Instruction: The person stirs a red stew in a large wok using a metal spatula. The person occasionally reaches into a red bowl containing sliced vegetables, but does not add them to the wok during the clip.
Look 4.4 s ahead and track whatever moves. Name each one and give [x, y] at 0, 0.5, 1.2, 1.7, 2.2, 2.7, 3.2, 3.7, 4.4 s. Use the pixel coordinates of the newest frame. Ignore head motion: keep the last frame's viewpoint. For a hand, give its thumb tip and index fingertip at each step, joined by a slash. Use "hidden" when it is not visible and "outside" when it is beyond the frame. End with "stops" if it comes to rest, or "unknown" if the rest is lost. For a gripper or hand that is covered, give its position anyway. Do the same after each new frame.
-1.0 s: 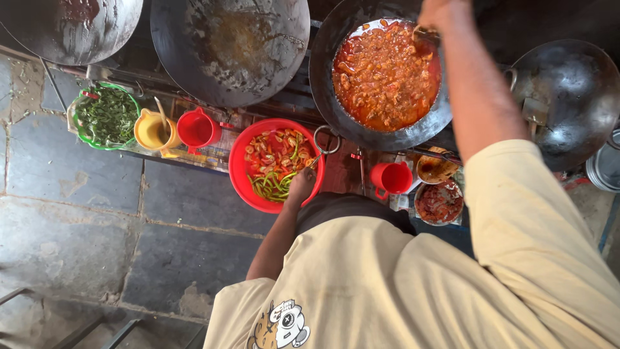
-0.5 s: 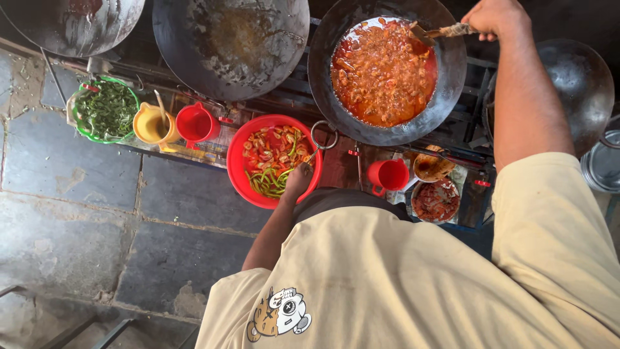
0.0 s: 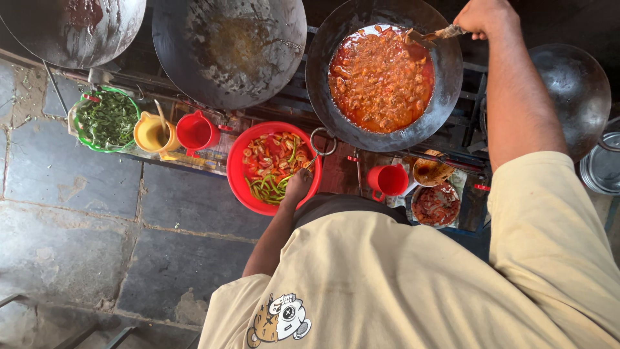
metal spatula with wrapped handle: [441, 34] [426, 33] [428, 32] [419, 38] [406, 51] [418, 80] [436, 98] [422, 132] [406, 154]
right hand: [459, 20]/[449, 22] [431, 20]/[435, 22] [440, 20]/[445, 21] [429, 28]/[431, 22] [418, 67]/[425, 59] [423, 107]/[419, 88] [426, 147]/[423, 140] [411, 175]/[409, 175] [398, 185]/[399, 183]

